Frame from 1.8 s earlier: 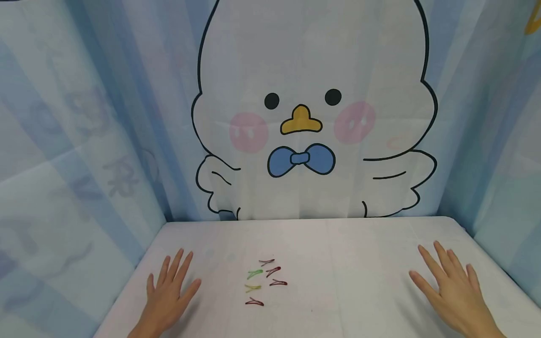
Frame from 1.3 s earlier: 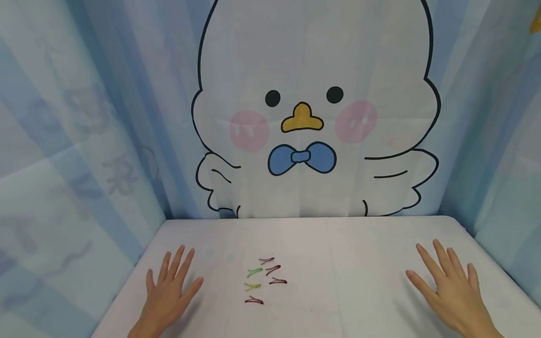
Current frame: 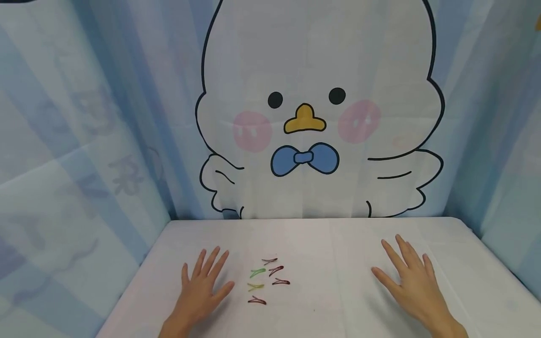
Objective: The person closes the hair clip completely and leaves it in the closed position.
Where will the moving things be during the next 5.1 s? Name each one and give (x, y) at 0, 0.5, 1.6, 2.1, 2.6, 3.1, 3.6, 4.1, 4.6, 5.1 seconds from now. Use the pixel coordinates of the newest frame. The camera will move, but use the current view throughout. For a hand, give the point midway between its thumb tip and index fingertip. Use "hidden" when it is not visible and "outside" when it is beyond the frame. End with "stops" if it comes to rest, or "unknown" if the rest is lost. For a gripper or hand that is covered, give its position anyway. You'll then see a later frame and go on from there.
green hair clip: (258, 272) (258, 272) (258, 272) (258, 272) (257, 273) (259, 268) (271, 266) (284, 267) (296, 271) (302, 274)
left hand: (233, 265) (247, 264) (255, 269) (256, 273) (253, 271) (257, 267) (267, 265) (278, 264) (290, 268) (296, 272)
right hand: (378, 254) (361, 250) (332, 251) (330, 252) (329, 251) (328, 251) (324, 251) (321, 253) (311, 264) (308, 274)

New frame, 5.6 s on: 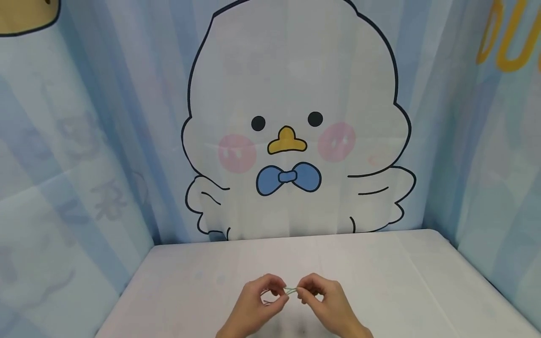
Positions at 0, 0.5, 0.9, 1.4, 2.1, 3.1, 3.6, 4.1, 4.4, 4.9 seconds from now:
green hair clip: (291, 290) (289, 288) (290, 288) (292, 289) (290, 291) (291, 287) (292, 288) (296, 280) (299, 277) (310, 269)
left hand: (288, 289) (286, 286) (287, 285) (287, 285) (286, 287) (285, 284) (286, 283) (276, 279) (269, 277) (255, 281)
right hand: (297, 288) (298, 286) (297, 284) (297, 285) (295, 289) (295, 287) (294, 287) (301, 281) (304, 277) (316, 271)

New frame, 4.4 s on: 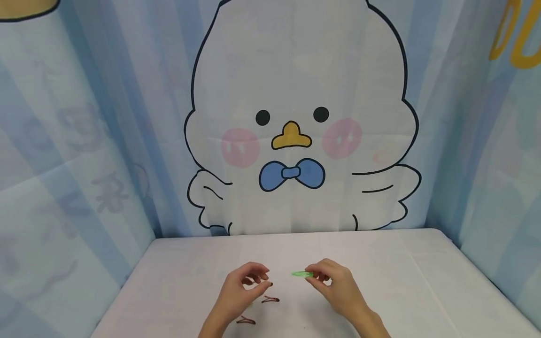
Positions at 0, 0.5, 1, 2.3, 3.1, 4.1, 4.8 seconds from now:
green hair clip: (302, 274) (313, 267) (322, 263) (334, 270) (333, 274) stops
left hand: (271, 274) (257, 278) (250, 284) (244, 313) (243, 317) (243, 318) (249, 310)
right hand: (307, 275) (319, 268) (327, 263) (338, 268) (338, 272) (341, 265) (344, 260)

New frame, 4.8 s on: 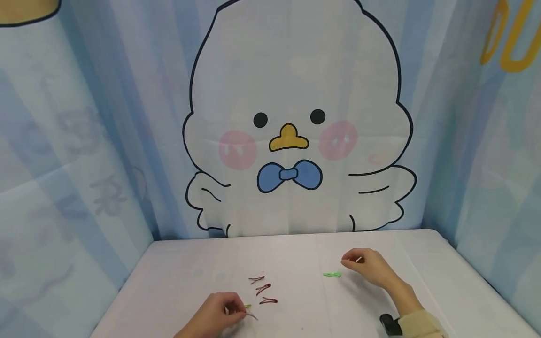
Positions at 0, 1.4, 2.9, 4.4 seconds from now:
red hair clip: (249, 315) (278, 295) (288, 287) (288, 287)
left hand: (247, 311) (273, 291) (282, 283) (284, 283)
right hand: (342, 261) (324, 266) (296, 280) (294, 285)

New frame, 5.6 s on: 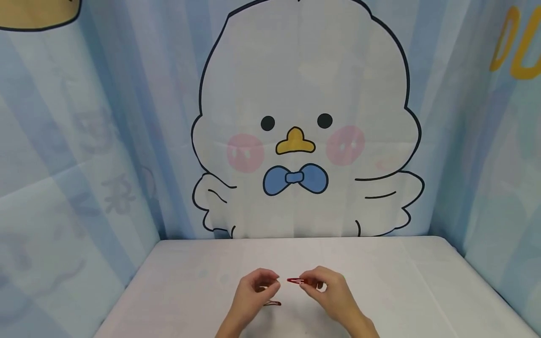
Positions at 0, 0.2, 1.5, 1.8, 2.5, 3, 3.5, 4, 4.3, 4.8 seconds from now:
red hair clip: (297, 281) (299, 278) (326, 275) (334, 277) (338, 286) (339, 291) stops
left hand: (281, 277) (278, 275) (246, 279) (243, 282) (243, 289) (244, 295) (244, 301) stops
right hand: (302, 281) (303, 279) (329, 275) (338, 278) (342, 284) (343, 290) (345, 285) (348, 274) (345, 271) (342, 270)

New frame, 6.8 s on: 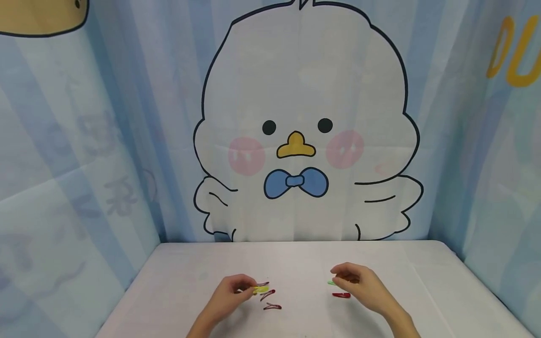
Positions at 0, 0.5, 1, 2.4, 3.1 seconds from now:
yellow hair clip: (260, 290) (275, 285) (283, 284) (292, 288) (293, 290)
left hand: (259, 286) (272, 281) (280, 280) (289, 282) (290, 288)
right hand: (332, 274) (318, 277) (304, 281) (299, 285) (297, 287)

